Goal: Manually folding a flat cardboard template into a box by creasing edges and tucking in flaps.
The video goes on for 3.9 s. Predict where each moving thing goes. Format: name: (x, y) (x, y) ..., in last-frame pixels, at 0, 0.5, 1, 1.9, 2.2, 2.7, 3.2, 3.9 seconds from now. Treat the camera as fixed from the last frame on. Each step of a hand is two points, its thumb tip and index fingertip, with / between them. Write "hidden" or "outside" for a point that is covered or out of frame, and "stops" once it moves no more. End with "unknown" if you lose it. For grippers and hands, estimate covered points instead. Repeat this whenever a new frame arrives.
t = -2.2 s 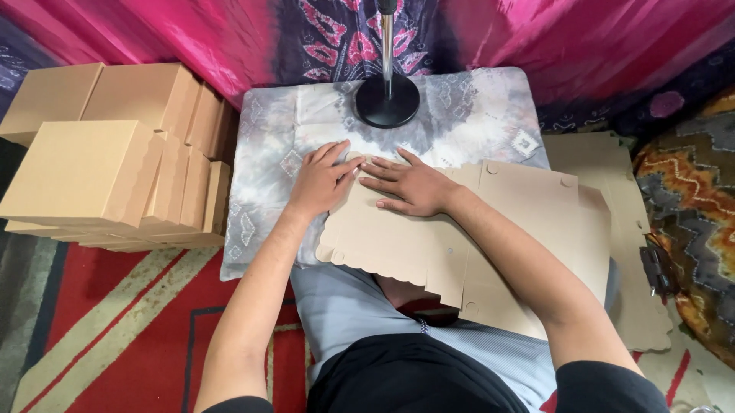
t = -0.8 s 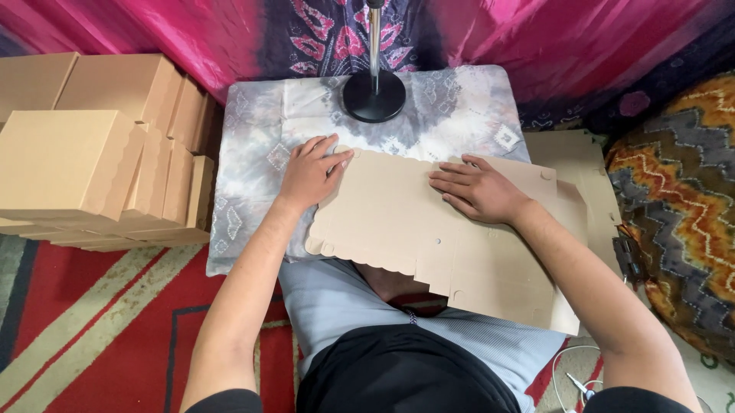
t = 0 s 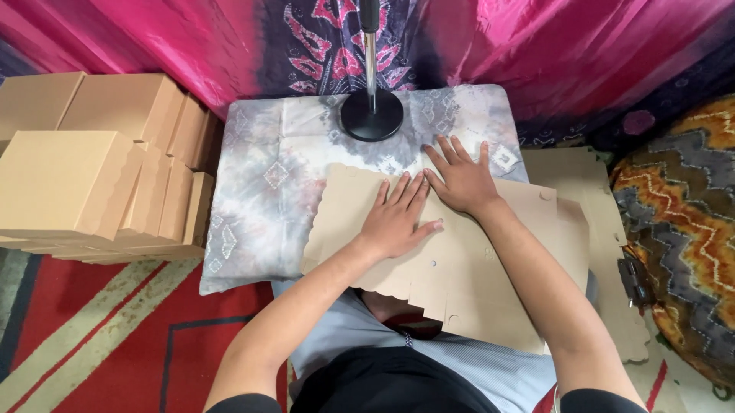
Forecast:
left hand: (440, 225)/(426, 185) (377, 199)/(366, 169) (363, 207)/(345, 178) (350, 258)/(332, 232) (366, 219)/(346, 191) (462, 229)/(431, 200) (445, 242)/(443, 207) (365, 213)/(358, 185)

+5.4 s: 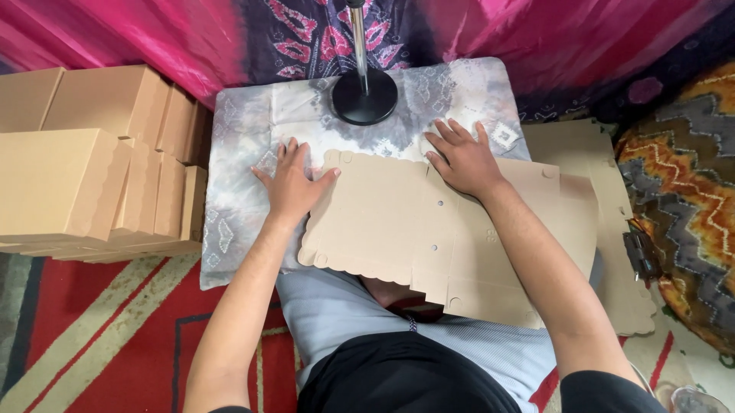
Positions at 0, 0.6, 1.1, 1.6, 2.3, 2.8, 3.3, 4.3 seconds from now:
flat cardboard box template: (451, 240) (449, 233) stops
left hand: (336, 168)/(306, 144) (342, 163)/(307, 97) (342, 157)/(315, 95) (347, 157)/(318, 99) stops
right hand: (428, 153)/(425, 135) (425, 155)/(416, 135) (403, 169)/(393, 141) (347, 160)/(351, 125) (450, 178)/(459, 133) (484, 195)/(469, 181) (455, 198)/(437, 183) (363, 179)/(348, 163)

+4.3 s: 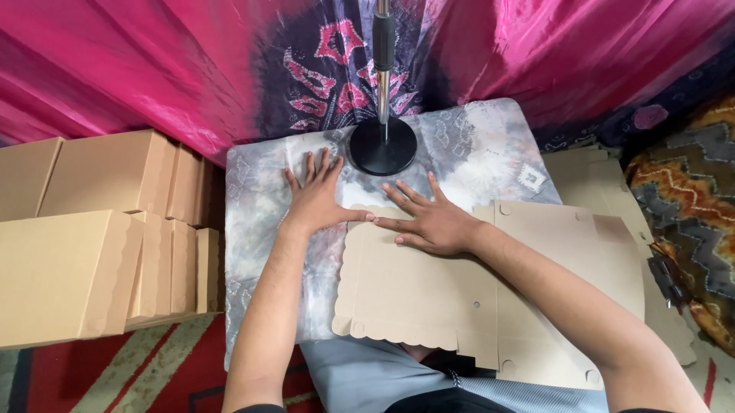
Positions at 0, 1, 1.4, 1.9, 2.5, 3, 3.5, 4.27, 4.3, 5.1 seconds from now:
left hand: (379, 218)/(340, 158) (359, 222)/(340, 164) (355, 220)/(340, 164) (393, 222)/(351, 164) (368, 222)/(332, 163) (355, 222)/(323, 163) (389, 225)/(348, 165) (364, 222)/(333, 166) stops
right hand: (394, 240)/(374, 222) (402, 234)/(407, 230) (402, 231)/(413, 230) (401, 232)/(411, 231) (401, 232)/(409, 229) stops

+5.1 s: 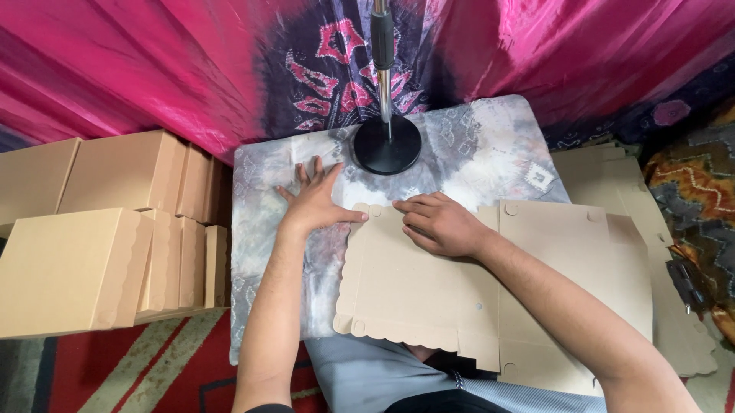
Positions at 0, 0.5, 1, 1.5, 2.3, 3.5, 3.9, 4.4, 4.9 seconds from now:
left hand: (372, 220)/(339, 164) (393, 221)/(347, 164) (367, 220)/(331, 166) (372, 218)/(329, 161) (382, 222)/(346, 166) (396, 222)/(359, 167) (378, 222)/(346, 169) (391, 222)/(355, 167) (387, 220)/(351, 168)

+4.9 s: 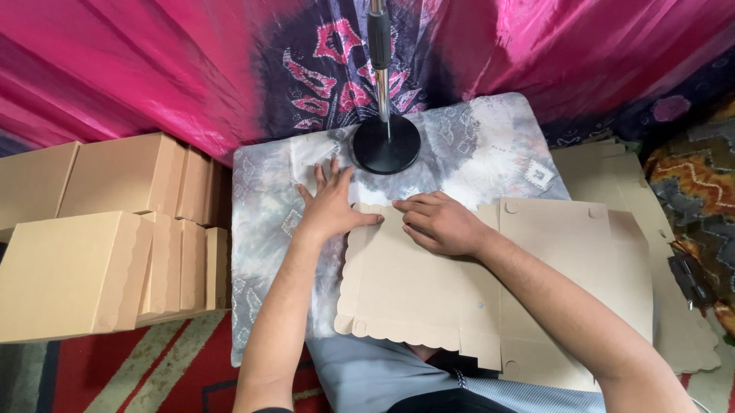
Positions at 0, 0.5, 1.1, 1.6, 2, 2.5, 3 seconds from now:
left hand: (386, 220)/(350, 168) (360, 219)/(328, 167) (389, 221)/(352, 166) (379, 221)/(347, 166) (378, 221)/(345, 165) (387, 220)/(348, 164) (385, 220)/(347, 163)
right hand: (405, 228)/(411, 225) (404, 227)/(410, 225) (405, 228)/(411, 225) (405, 227)/(410, 224) (406, 223)/(404, 218) (391, 220)/(393, 206) (405, 223)/(409, 201)

